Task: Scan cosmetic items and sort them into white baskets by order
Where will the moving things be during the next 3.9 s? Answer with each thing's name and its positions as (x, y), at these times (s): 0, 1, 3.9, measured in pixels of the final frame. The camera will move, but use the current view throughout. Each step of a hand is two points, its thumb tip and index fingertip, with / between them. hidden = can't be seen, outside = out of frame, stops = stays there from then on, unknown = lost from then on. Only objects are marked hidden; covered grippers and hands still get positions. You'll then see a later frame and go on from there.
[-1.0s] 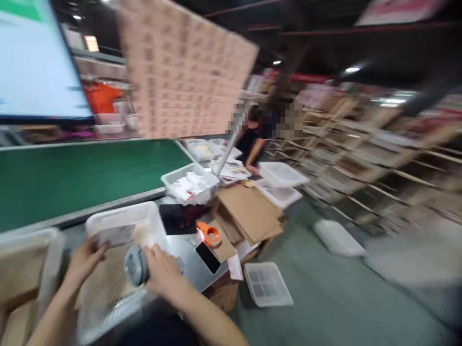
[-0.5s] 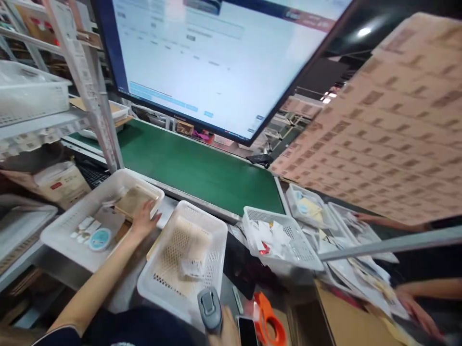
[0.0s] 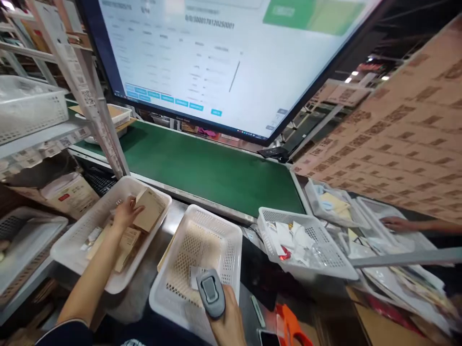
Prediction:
gray handheld barcode scanner: (211, 292) (226, 317) (224, 321)
flat tan cosmetic box: (147, 209) (217, 251) (217, 251)
left hand: (142, 206)/(137, 201) (140, 204)/(136, 202) (116, 235)/(109, 230)
right hand: (210, 303)/(208, 290) (213, 321)/(215, 309) (215, 326)/(218, 319)

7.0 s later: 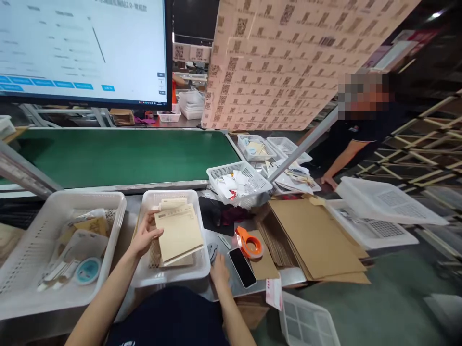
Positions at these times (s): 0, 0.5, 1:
gray handheld barcode scanner: (213, 254) (218, 267) hidden
flat tan cosmetic box: (179, 233) (161, 210) (170, 262)
left hand: (164, 228)/(158, 214) (152, 231)/(137, 224) (165, 237)/(168, 223)
right hand: (211, 264)/(212, 254) (178, 235)/(182, 216) (189, 258)/(191, 221)

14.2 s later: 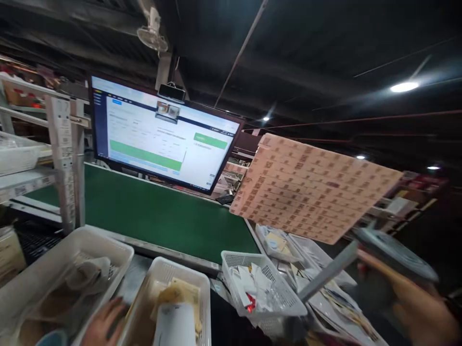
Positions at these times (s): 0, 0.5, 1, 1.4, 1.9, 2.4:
gray handheld barcode scanner: hidden hidden outside (162, 321) outside outside
small round cosmetic jar: hidden hidden (124, 257) (152, 283) hidden hidden
left hand: (121, 323)/(121, 311) (94, 282)/(84, 279) (114, 254)/(127, 259) (145, 274)/(155, 278) (158, 280)/(152, 281) (75, 317)/(78, 301)

